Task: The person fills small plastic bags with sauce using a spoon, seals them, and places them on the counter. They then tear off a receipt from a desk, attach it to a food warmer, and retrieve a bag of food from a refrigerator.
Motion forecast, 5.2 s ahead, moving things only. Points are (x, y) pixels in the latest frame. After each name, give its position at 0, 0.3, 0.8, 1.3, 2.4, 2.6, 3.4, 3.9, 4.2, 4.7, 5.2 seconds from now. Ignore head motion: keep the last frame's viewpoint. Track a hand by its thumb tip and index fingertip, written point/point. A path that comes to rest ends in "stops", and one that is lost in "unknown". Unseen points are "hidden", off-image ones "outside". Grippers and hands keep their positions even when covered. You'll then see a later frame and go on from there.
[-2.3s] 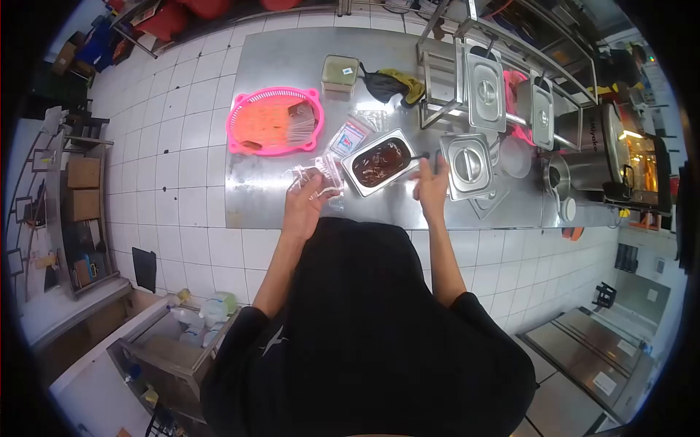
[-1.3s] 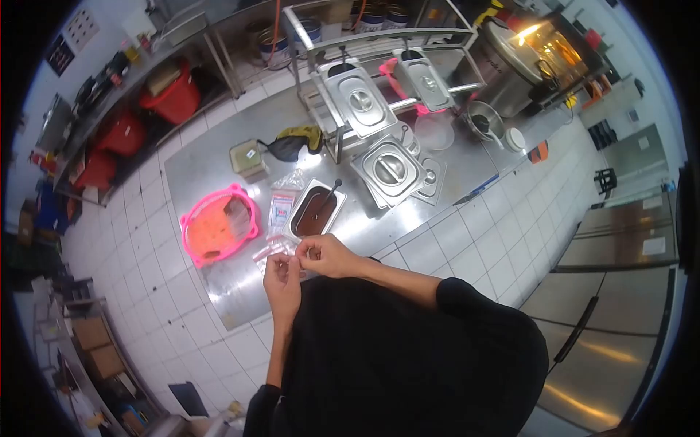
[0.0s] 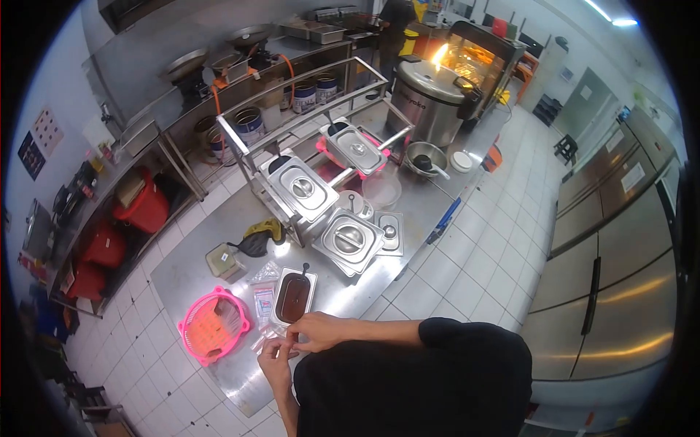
small clear zip bag: (285, 342) (290, 340) (288, 338) (290, 337) (292, 360) (296, 364) (292, 351) (298, 348) (299, 350) (298, 347) (281, 362)
left hand: (285, 340)/(287, 342) (292, 339)/(302, 346) (292, 339)/(298, 349) (284, 344)/(283, 350) (303, 359)/(289, 336) (306, 366)/(295, 335) (303, 354)/(289, 336) (303, 350)/(292, 334) (306, 353)/(296, 336) (303, 347)/(294, 342) (289, 356)/(279, 355)
right hand: (296, 348)/(295, 340) (295, 344)/(299, 338) (297, 339)/(302, 338) (300, 339)/(307, 335) (298, 363)/(289, 357) (301, 367)/(302, 364) (301, 365)/(302, 357) (303, 366)/(305, 355) (305, 369)/(307, 357) (299, 334)/(300, 329) (293, 271)/(293, 273)

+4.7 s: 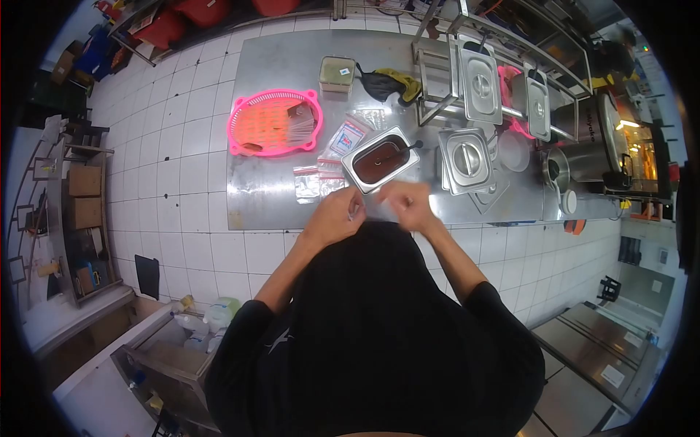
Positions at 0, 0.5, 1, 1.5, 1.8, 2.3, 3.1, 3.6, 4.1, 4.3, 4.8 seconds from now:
black sauce ladle: (397, 153) (392, 157) (395, 169) (422, 154) (433, 149) (438, 148) (442, 146) (439, 148) (434, 150) (435, 151) (443, 155)
small clear zip bag: (357, 209) (328, 208) (322, 191) (343, 167) (364, 159) (360, 161) (352, 158) (373, 156) (389, 156) (389, 154) (389, 146)
left hand: (362, 212)/(357, 201) (342, 210)/(333, 201) (335, 196)/(326, 180) (355, 168)/(350, 159) (366, 159)/(362, 143) (369, 165)/(360, 150) (370, 160)/(361, 146) (376, 162)/(375, 143) (403, 160)/(398, 141) (409, 157)/(405, 140) (415, 148)/(411, 131)
right hand: (381, 201)/(384, 196) (410, 139)/(406, 140) (430, 165)/(418, 168) (470, 163)/(460, 165) (489, 164)/(479, 166) (493, 166)/(477, 169) (493, 166)/(485, 164) (491, 166)/(482, 166) (491, 168)/(481, 168) (500, 172)/(487, 172) (517, 202)/(491, 196)

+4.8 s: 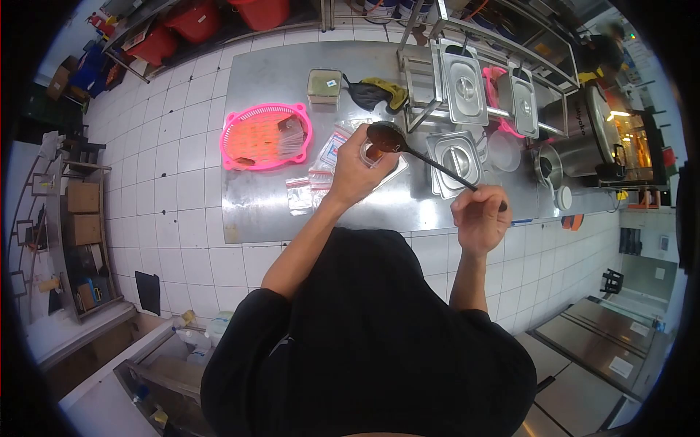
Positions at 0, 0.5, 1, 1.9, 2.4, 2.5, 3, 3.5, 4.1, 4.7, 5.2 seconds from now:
black sauce ladle: (427, 160) (400, 167) (397, 168) (398, 163) (421, 149) (431, 142) (393, 166) (390, 172) (390, 171) (418, 156) (434, 153)
small clear zip bag: (372, 154) (361, 146) (354, 142) (359, 142) (364, 139) (362, 141) (268, 166) (281, 164) (296, 171) (344, 169) (383, 159)
left hand: (398, 154)/(393, 138) (393, 143)/(380, 132) (385, 141)/(374, 118) (386, 143)/(372, 119) (388, 136)/(378, 124) (381, 144)/(373, 130) (261, 180)/(271, 148) (287, 177)/(291, 150) (309, 182)/(310, 163) (348, 166)/(346, 155) (385, 154)/(383, 143)
right hand: (501, 199)/(475, 196) (473, 240)/(451, 222) (477, 258)/(453, 233) (475, 246)/(455, 219) (502, 210)/(475, 193) (506, 196)/(484, 182) (431, 163)/(418, 168) (420, 166)/(409, 172) (423, 164)/(413, 170) (470, 162)/(458, 165) (496, 170)/(482, 171)

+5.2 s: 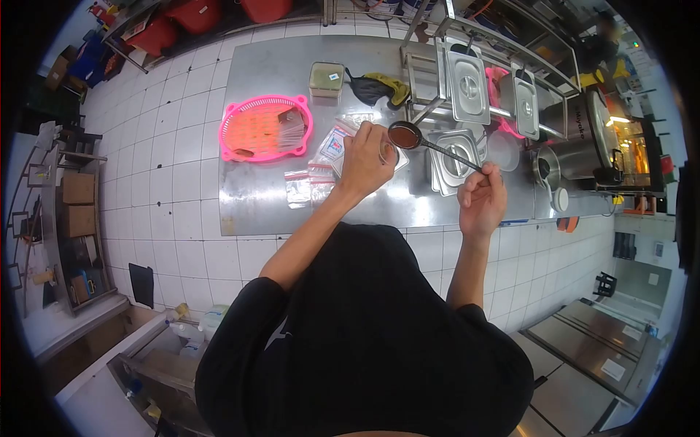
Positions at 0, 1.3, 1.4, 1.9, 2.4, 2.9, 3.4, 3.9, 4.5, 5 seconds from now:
black sauce ladle: (440, 150) (433, 144) (435, 142) (394, 164) (391, 152) stops
small clear zip bag: (386, 154) (379, 147) (377, 149) (316, 166) (348, 186) (365, 166) (362, 177) (356, 181) (341, 189) (242, 147)
left hand: (388, 149)/(387, 138) (390, 145)/(384, 133) (385, 149)/(381, 137) (313, 182)/(336, 139) (344, 207)/(379, 131) (353, 162)/(355, 156) (352, 173)/(356, 168) (356, 179)/(355, 176) (322, 188)/(325, 181) (248, 144)/(251, 140)
right hand: (499, 169)/(485, 169) (493, 171)/(478, 168) (486, 166)/(474, 163) (412, 156)/(410, 160) (367, 179)/(366, 174) (385, 164)/(386, 163) (371, 174)/(375, 171) (360, 180)/(365, 174) (358, 185)/(363, 182) (385, 197)/(388, 202)

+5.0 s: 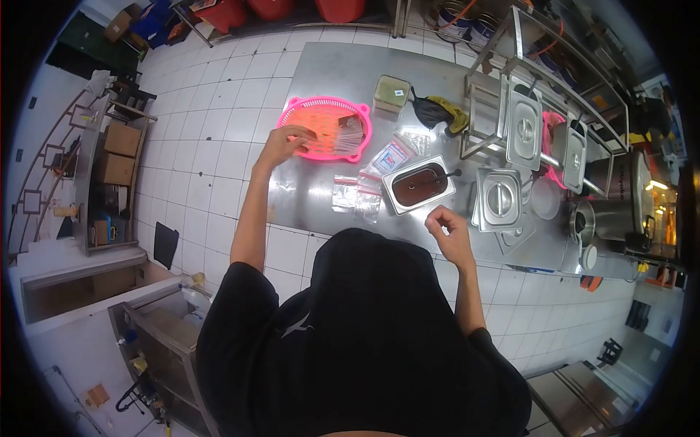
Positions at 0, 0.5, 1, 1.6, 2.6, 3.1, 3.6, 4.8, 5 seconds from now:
small clear zip bag: hidden (345, 193) (345, 193) (354, 191) (399, 220) (388, 214) (375, 206) (401, 210) (405, 209)
left hand: (306, 140)/(310, 137) (281, 150)/(287, 144) (350, 208)/(352, 197) (365, 199)/(366, 194) (412, 223)/(389, 223) (393, 213)/(384, 214) (379, 205)/(375, 205) (397, 212)/(395, 209) (400, 208)/(395, 202)
right hand: (428, 222)/(430, 227) (429, 214)/(425, 222) (420, 217)/(416, 224) (404, 209)/(401, 210) (400, 221)/(405, 219) (390, 226)/(392, 221) (385, 214)/(389, 210) (410, 225)/(417, 225) (408, 219)/(416, 219)

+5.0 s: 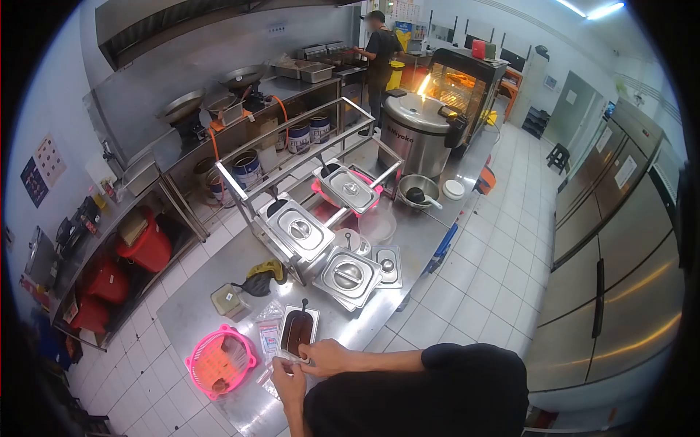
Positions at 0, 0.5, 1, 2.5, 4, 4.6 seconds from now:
small clear zip bag: (292, 364) (291, 370) (295, 372) hidden (293, 386) (273, 387)
left hand: (294, 364)/(288, 364) (287, 370)/(279, 369) (308, 383)/(288, 368) (254, 347)/(240, 329) (303, 381)/(295, 379) (282, 378)/(270, 375)
right hand: (303, 365)/(309, 358) (303, 367)/(308, 361) (299, 368)/(306, 365) (233, 349)/(225, 339) outside/(246, 435) (263, 286)/(268, 289)

